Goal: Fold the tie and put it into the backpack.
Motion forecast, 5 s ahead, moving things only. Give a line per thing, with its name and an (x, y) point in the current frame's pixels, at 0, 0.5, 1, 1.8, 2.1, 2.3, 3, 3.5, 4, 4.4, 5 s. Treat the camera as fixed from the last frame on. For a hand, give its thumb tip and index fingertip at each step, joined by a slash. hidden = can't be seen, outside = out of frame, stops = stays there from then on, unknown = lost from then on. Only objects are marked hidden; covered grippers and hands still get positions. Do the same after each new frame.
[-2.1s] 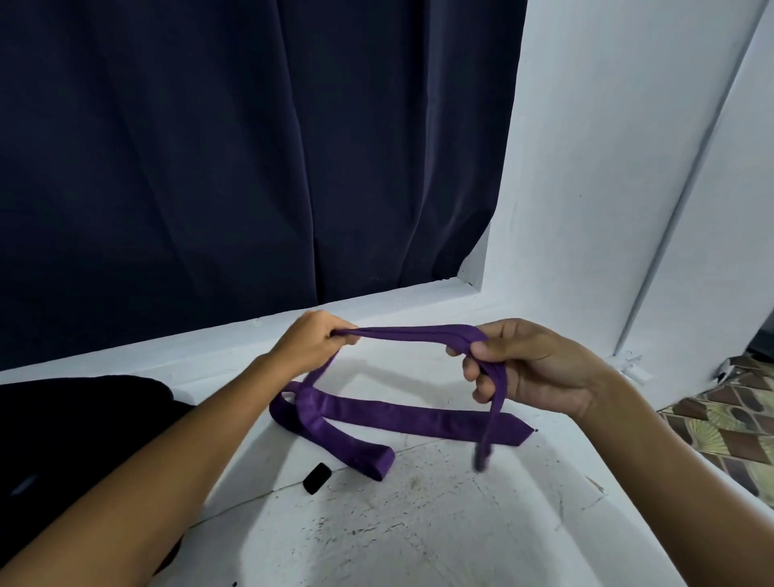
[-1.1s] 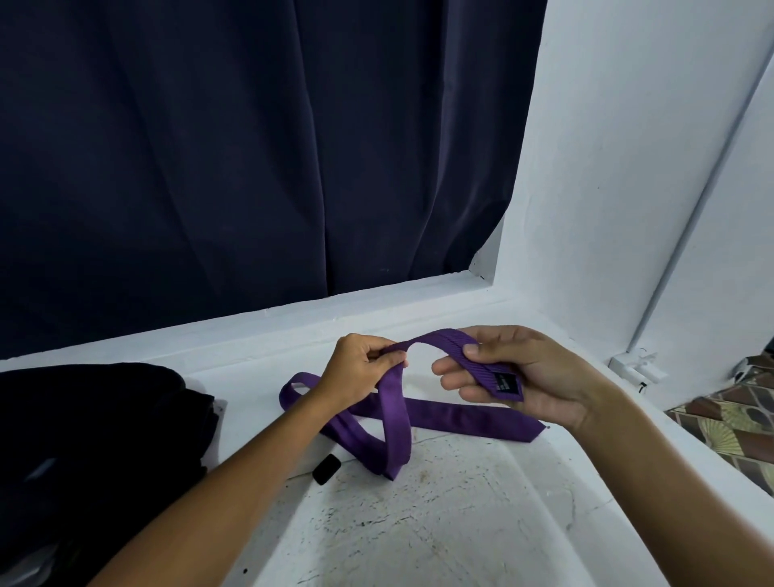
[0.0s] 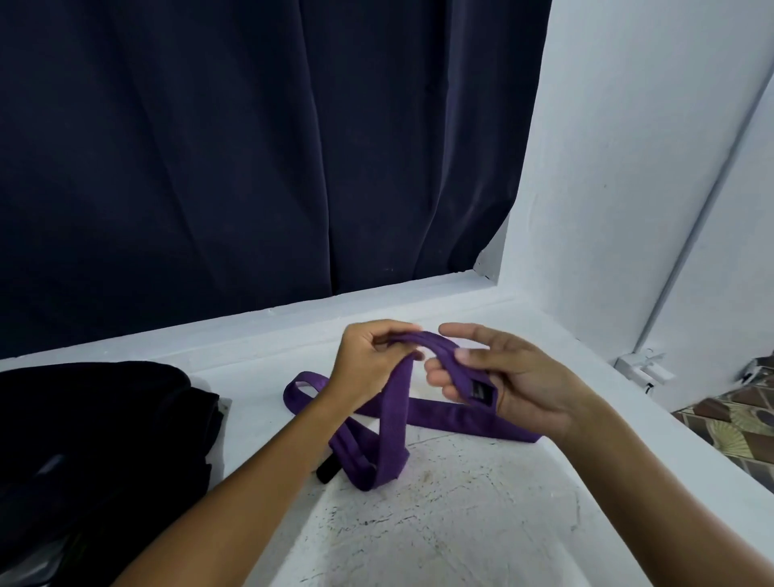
purple necktie: (394, 399) (439, 387) (445, 389) (386, 383) (347, 385) (411, 364) (430, 406) (415, 355) (422, 377) (403, 368) (418, 375)
left hand: (411, 345)/(423, 329) (438, 392)/(439, 388) (438, 403)/(455, 417) (413, 341)/(426, 361) (396, 294)/(399, 327) (402, 309)/(392, 335) (424, 408)/(407, 345) (404, 363)/(398, 359) (439, 385)/(435, 387) (418, 370)/(422, 369) (428, 394)/(423, 398)
right hand: (456, 357)/(432, 339) (453, 314)/(440, 291) (466, 308)/(462, 287) (461, 349)/(451, 332) (460, 351)/(436, 376) (454, 405)/(438, 403) (460, 335)/(438, 339) (462, 368)/(453, 367) (459, 327)/(463, 331) (475, 315)/(432, 356) (439, 338)/(423, 321)

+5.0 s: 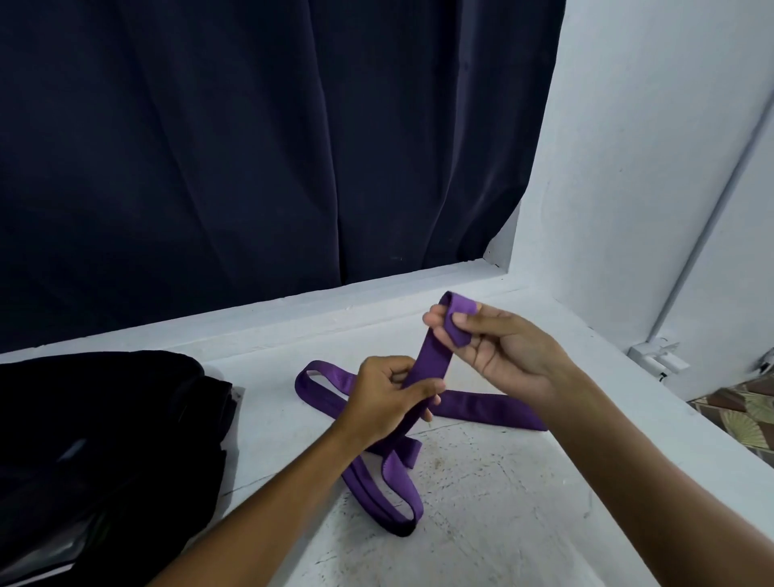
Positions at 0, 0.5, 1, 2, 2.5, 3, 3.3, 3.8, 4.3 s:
purple necktie: (429, 363) (444, 375) (418, 362) (431, 328) (434, 321) (448, 351) (416, 352) (420, 346) (433, 316)
left hand: (440, 382)/(434, 386) (432, 379)/(434, 410) (399, 374)/(405, 340) (432, 340)/(431, 352) (424, 343)/(424, 359) (414, 359)/(428, 346) (382, 309)/(375, 318) (381, 345)/(365, 364) (429, 368)/(411, 367)
right hand: (451, 326)/(435, 309) (459, 324)/(451, 308) (449, 343)/(434, 387) (452, 283)/(433, 265) (461, 268)/(448, 247) (498, 303)/(486, 300) (465, 327)/(459, 378) (506, 291)/(461, 357) (482, 267)/(432, 271)

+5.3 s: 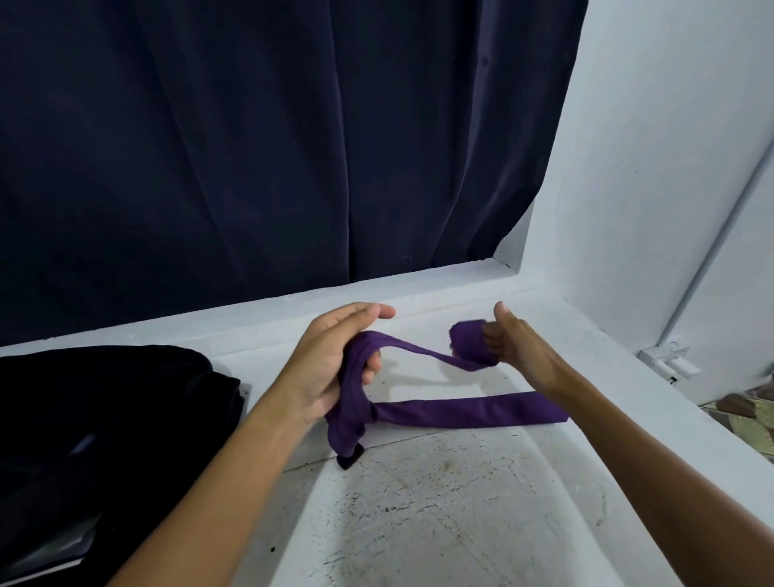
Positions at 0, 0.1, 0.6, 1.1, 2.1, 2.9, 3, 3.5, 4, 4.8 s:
purple necktie: (441, 357) (439, 370) (445, 327) (455, 304) (472, 306) (469, 259) (469, 258) (494, 312) (466, 446) (582, 167)
left hand: (378, 310)/(396, 316) (382, 299)/(394, 314) (425, 394)/(415, 382) (432, 371)/(419, 365) (422, 393)/(414, 384) (485, 311)/(464, 286) (492, 302)/(478, 299) (454, 372)/(458, 389) (427, 423)/(425, 387) (386, 372)/(373, 357)
right hand: (497, 299)/(497, 349) (487, 317)/(476, 371) (499, 291)/(438, 324) (501, 265)/(460, 258) (543, 241)/(511, 242) (551, 185)/(458, 208) (559, 181)/(459, 203) (519, 260)/(489, 273) (471, 430)/(450, 463) (720, 68)/(620, 108)

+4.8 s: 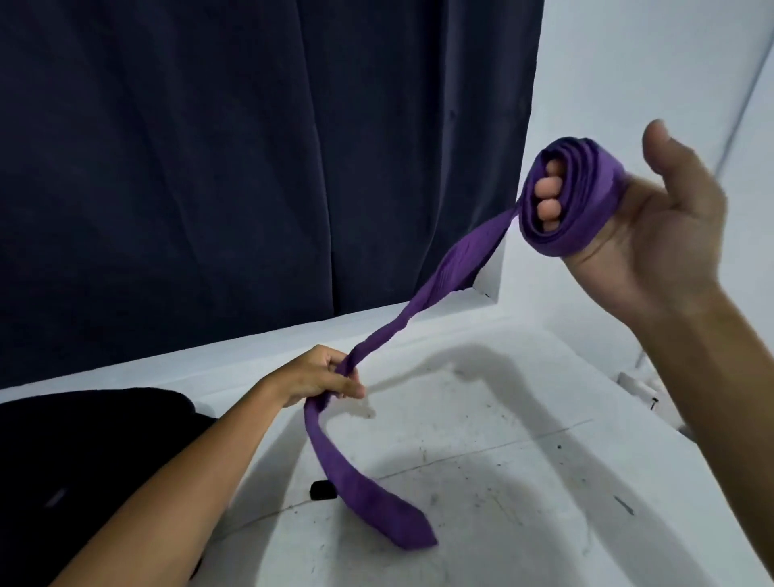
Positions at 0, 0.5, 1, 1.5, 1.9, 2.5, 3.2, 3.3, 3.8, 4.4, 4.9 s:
purple necktie: (532, 212) (469, 279) (479, 299) (449, 363) (452, 331) (426, 454) (520, 401) (535, 403) (551, 432) (593, 432) (602, 381)
left hand: (369, 405)/(355, 391) (467, 334)/(451, 289) (417, 329)/(426, 337) (357, 309)/(366, 310) (424, 385)/(422, 365) (410, 392)/(403, 404) (370, 403)/(385, 379) (387, 355)/(389, 322) (525, 449)/(529, 441) (448, 378)/(456, 364) (578, 421)/(567, 379)
right hand: (629, 136)/(552, 168) (510, 202)/(429, 250) (511, 233)/(448, 270) (448, 334)/(423, 368) (460, 310)/(448, 297) (428, 450)/(421, 468) (554, 397)/(528, 419) (562, 403)/(539, 424) (577, 415)/(545, 439) (633, 417)/(612, 471) (624, 337)/(582, 355)

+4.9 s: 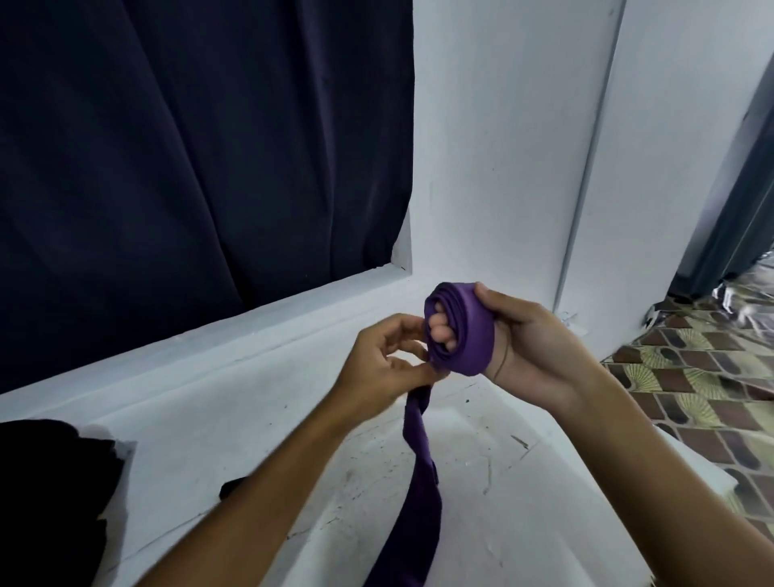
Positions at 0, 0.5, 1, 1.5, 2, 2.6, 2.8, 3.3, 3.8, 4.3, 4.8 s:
purple necktie: (460, 333) (449, 291) (452, 250) (451, 294) (396, 362) (433, 376) (437, 351) (440, 309) (442, 318) (433, 359) (410, 398)
left hand: (447, 375)/(438, 337) (388, 288)/(397, 293) (418, 303)/(412, 305) (423, 363)/(428, 335) (324, 262)/(365, 275) (362, 331)/(374, 313) (415, 393)/(434, 340) (440, 386)/(451, 399) (418, 426)/(421, 449) (395, 372)/(398, 376) (356, 329)/(398, 353)
right hand: (470, 288)/(432, 311) (470, 244)/(424, 261) (474, 208)/(440, 206) (445, 253)/(448, 279) (407, 372)/(397, 382) (431, 335)/(422, 376) (430, 293)/(404, 330) (440, 274)/(415, 265) (440, 290)/(433, 292) (419, 323)/(429, 351) (401, 414)/(392, 402)

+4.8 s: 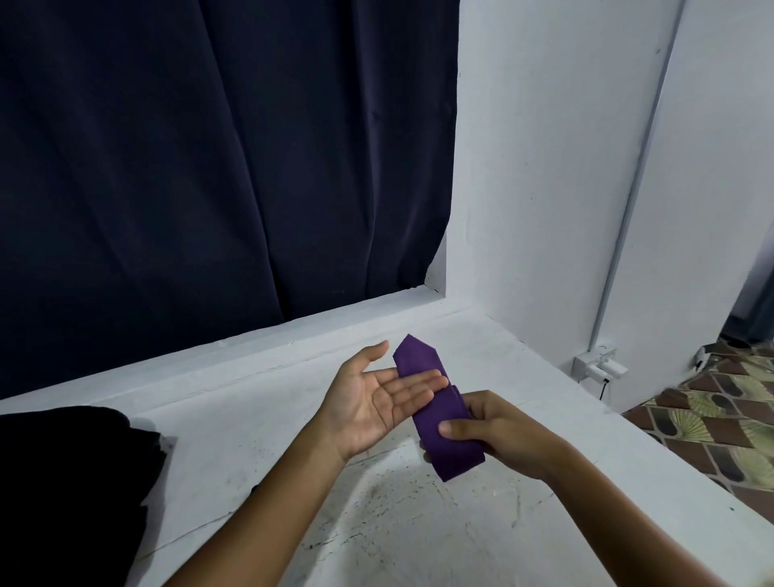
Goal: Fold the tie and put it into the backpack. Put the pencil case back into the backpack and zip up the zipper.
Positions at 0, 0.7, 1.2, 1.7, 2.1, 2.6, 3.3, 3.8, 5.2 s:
purple necktie: (443, 418) (430, 437) (396, 430) (290, 460) (94, 535) outside outside outside hidden
black backpack: (73, 494) (73, 494) (73, 494) (73, 494) (73, 494) (73, 494) outside outside outside
left hand: (395, 345)/(432, 373) (414, 381)/(411, 444) (368, 388)/(397, 398) (250, 422)/(288, 427) (54, 527)/(84, 515) outside outside outside outside
right hand: (433, 433)/(424, 421) (432, 425)/(408, 438) (396, 407)/(392, 400) (285, 443)/(276, 437) (69, 520)/(77, 502) outside outside outside (5, 464)/(61, 440)

